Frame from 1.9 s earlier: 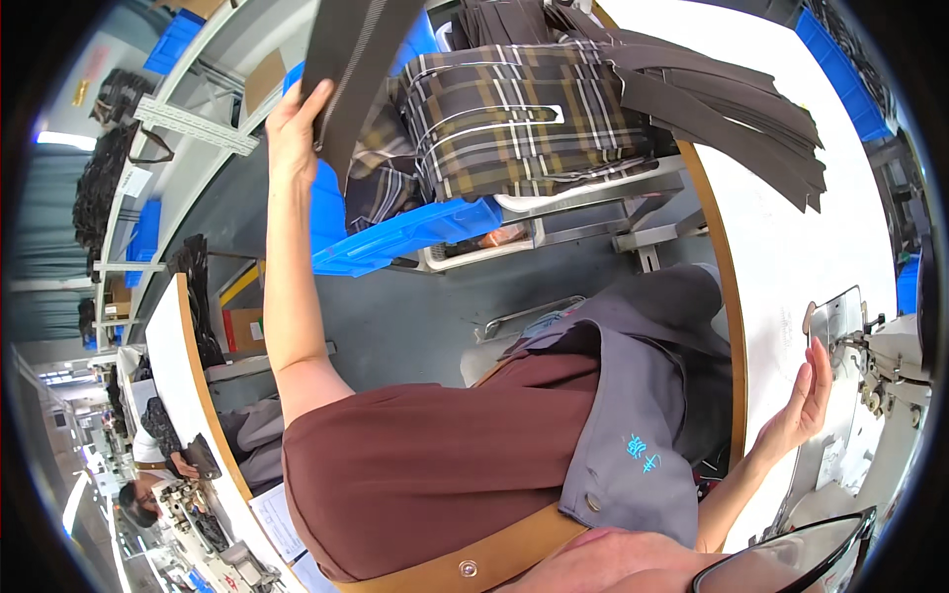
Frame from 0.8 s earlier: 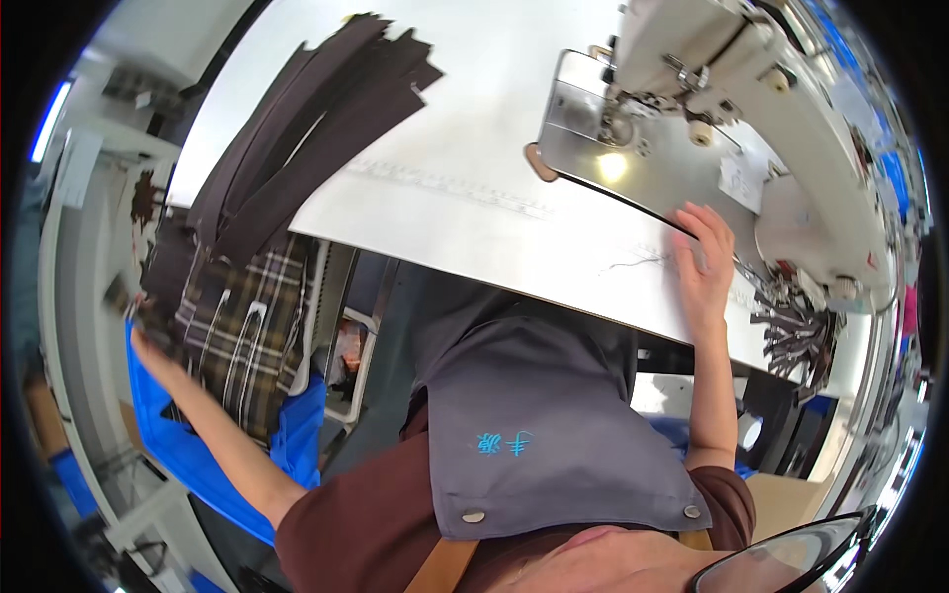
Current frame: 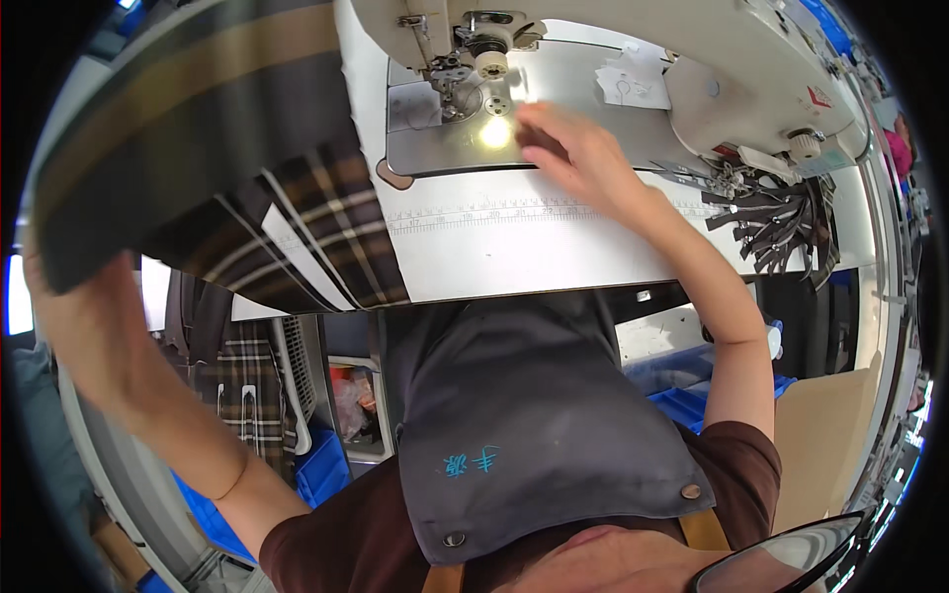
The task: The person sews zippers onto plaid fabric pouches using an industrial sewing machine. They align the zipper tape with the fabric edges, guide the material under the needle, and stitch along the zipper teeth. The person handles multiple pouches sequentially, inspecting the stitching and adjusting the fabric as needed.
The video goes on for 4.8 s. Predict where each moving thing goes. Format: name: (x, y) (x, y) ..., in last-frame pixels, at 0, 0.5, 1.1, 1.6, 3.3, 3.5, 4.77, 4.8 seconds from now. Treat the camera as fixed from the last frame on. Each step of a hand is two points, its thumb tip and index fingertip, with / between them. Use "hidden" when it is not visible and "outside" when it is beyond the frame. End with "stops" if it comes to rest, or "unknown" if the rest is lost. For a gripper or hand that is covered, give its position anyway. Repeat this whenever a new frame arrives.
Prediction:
plaid fabric panel with slot: (259, 193) (242, 216) (397, 193) (413, 181) (470, 203) (457, 192) (451, 174) (451, 174)
left hand: (89, 226)/(97, 187) (55, 318)/(52, 291) (309, 106)/(305, 72) (350, 107)/(343, 78) (451, 178)/(453, 132) (434, 168)/(436, 131) (570, 262)/(576, 285) (557, 268)/(564, 292)
right hand: (532, 162)/(524, 125) (388, 199)/(386, 137) (491, 246)/(474, 193) (471, 158)/(443, 146) (552, 114)/(555, 113) (571, 159)/(572, 129) (659, 248)/(662, 238) (653, 242)/(655, 233)

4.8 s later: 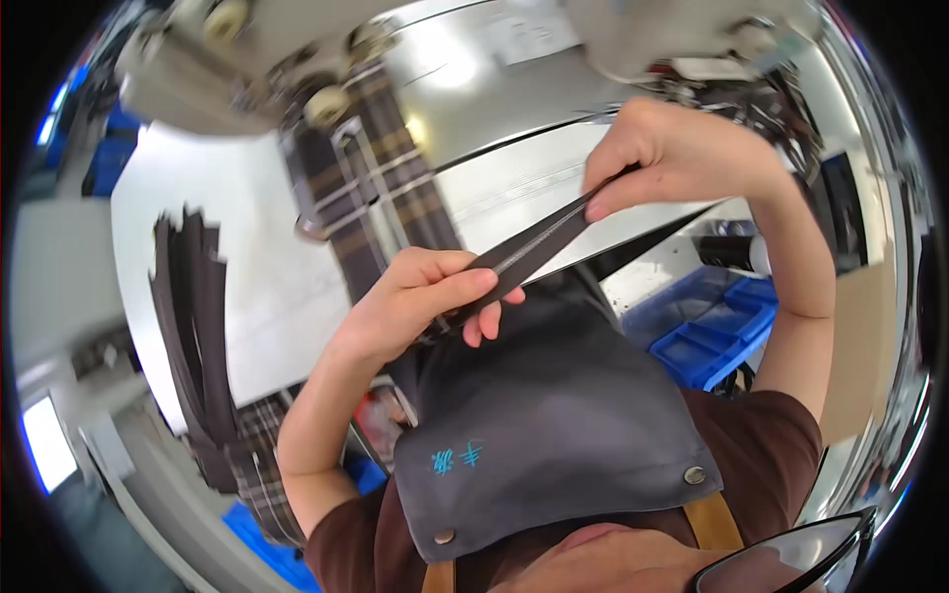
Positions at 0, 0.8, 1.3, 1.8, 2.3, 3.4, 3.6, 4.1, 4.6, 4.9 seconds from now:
plaid fabric panel with slot: (371, 200) (371, 200) (368, 239) (372, 242) (376, 240) (378, 205) (380, 208) (380, 216) (379, 230) (376, 232)
brown zipper with metal teeth: (531, 248) (422, 265) (407, 235) (398, 221) (401, 219) (419, 209) (419, 213) (415, 214) (409, 223) (408, 224)
small bunch of dark brown fabric strips: (208, 326) (208, 326) (208, 326) (208, 326) (208, 326) (198, 334) (189, 332) (199, 327) (197, 306) (196, 311)
left hand: (498, 276)/(517, 294) (452, 344)/(490, 308) (350, 190)/(349, 166) (346, 187)/(347, 164) (346, 192)/(353, 159) (238, 317)/(232, 311) (242, 310)/(233, 302) (234, 315)/(233, 307) (220, 298)/(220, 300) (217, 296)/(214, 302)
right hand: (598, 213)/(599, 200) (459, 222)/(394, 209) (400, 174)/(379, 168) (388, 166)/(369, 157) (397, 162)/(372, 153) (396, 157)/(376, 143) (394, 159)/(373, 144) (390, 159)/(372, 144) stops

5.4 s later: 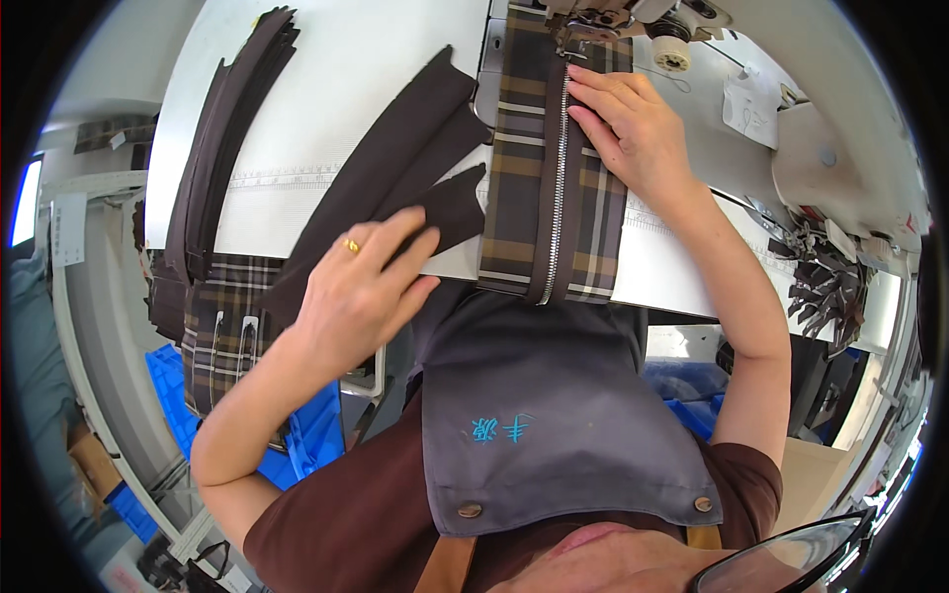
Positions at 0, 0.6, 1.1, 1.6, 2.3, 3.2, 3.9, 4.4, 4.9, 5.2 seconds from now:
plaid fabric panel with slot: (526, 163) (531, 156) (526, 160) (521, 159) (523, 162) (592, 200) (592, 203) (593, 200) (598, 170) (599, 169)
single dark brown fabric strip: (415, 237) (306, 151) (385, 235) (408, 249) (418, 257) (508, 178) (506, 183) (509, 183) stops
small bunch of dark brown fabric strips: (371, 170) (289, 123) (316, 108) stops
left hand: (412, 272)/(424, 221) (319, 146)/(326, 128) (409, 243)/(415, 213) (369, 293)/(418, 231) (403, 232)/(448, 202) (509, 98)/(550, 80) (490, 99)/(554, 79) (492, 107)/(563, 86) (481, 98)/(563, 76) (475, 96)/(563, 75)
right hand: (574, 109)/(574, 89) (582, 109)/(577, 87) (578, 110)/(577, 89) (575, 113)/(573, 90) (574, 118)/(573, 93) (574, 125)/(573, 96) (579, 125)/(574, 92) (562, 133)/(574, 66) (813, 198)/(835, 162) unknown

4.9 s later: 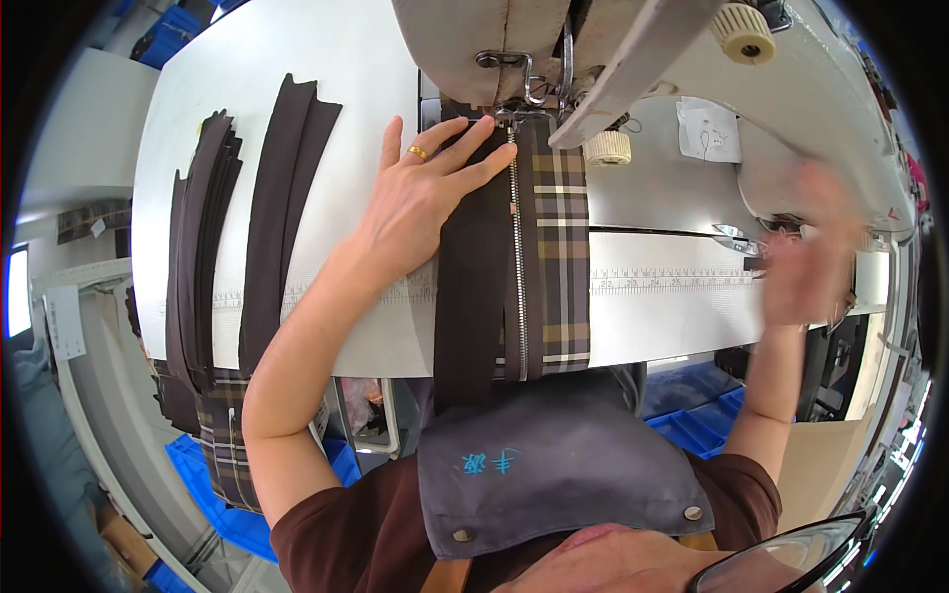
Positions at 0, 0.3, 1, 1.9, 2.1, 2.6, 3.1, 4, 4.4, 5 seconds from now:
left hand: (431, 185)/(507, 144) (424, 183)/(507, 145) (421, 183)/(506, 139) (422, 181)/(506, 139) (424, 179)/(506, 140) (422, 181)/(508, 140) (433, 178)/(508, 145) (462, 178)/(509, 145) (464, 177)/(508, 145) (434, 175)/(512, 143)

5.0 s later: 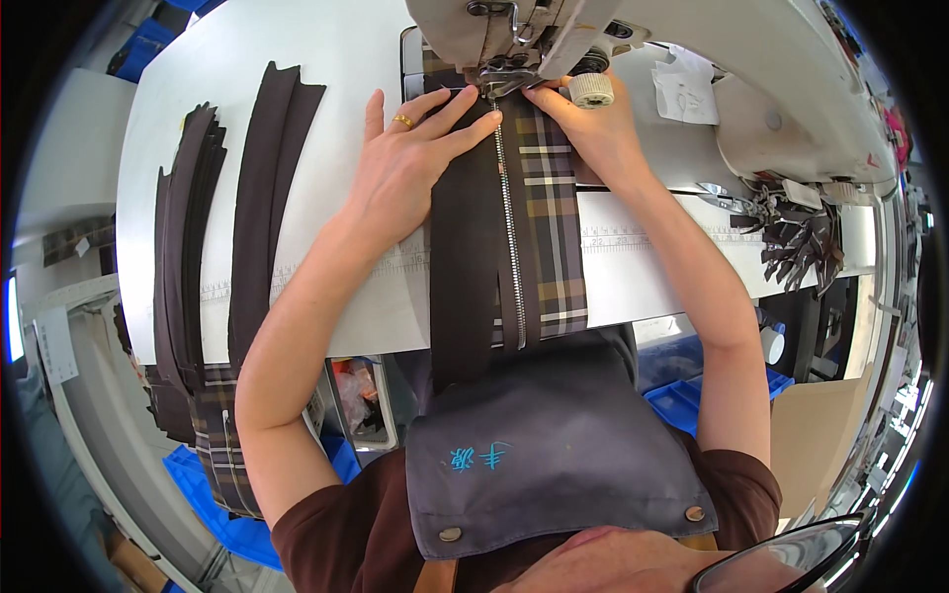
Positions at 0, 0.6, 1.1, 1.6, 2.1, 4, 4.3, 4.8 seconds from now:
brown zipper with metal teeth: (509, 218) (510, 219) (508, 218) (505, 217) (505, 217) (511, 223) (525, 232) (526, 238)
left hand: (419, 151)/(493, 114) (417, 154)/(491, 122) (415, 153)/(491, 119) (413, 149)/(488, 115) (411, 151)/(488, 119) (466, 316)/(489, 269) (450, 311)/(485, 284) (487, 331)/(498, 304)
right hand: (529, 85)/(530, 95) (524, 99)/(523, 90) (523, 91)/(542, 108) (541, 101)/(547, 93) (592, 61)/(595, 48) (555, 340)/(537, 330) (555, 342)/(531, 332) (541, 341)/(516, 328)

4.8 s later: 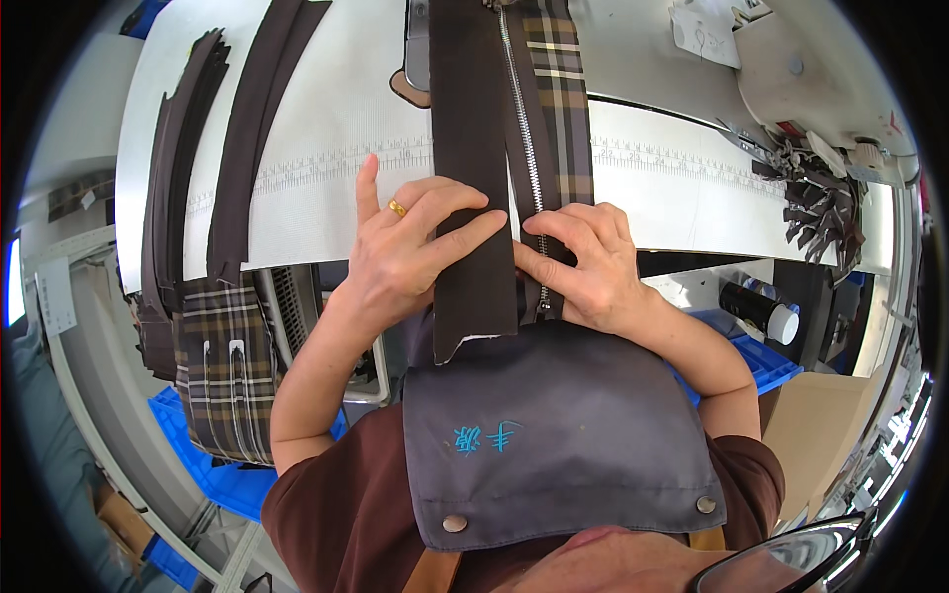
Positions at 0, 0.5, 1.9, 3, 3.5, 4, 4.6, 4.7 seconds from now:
plaid fabric panel with slot: (565, 126) (565, 138) (563, 146) (557, 112) (556, 104) (557, 97) (552, 66) (553, 57)
brown zipper with metal teeth: (529, 151) (530, 160) (515, 169) (511, 129) (511, 124) (511, 116) (505, 63) (505, 55)
single dark brown fabric strip: (470, 151) (469, 158) (472, 161) (472, 145) (472, 140) (473, 140) (468, 80) (469, 72)
left hand: (481, 249)/(494, 216) (468, 258)/(493, 217) (463, 260)/(495, 221) (492, 73)/(505, 44) (475, 92)/(479, 54) (482, 87)/(490, 43) (480, 79)/(487, 36) (482, 80)/(489, 35)
right hand: (541, 268)/(513, 247) (553, 278)/(529, 261) (526, 297)/(514, 282) (543, 276)/(511, 239) (543, 274)/(511, 237) (529, 260)/(512, 202) (527, 184)/(508, 135) (526, 168)/(507, 120)

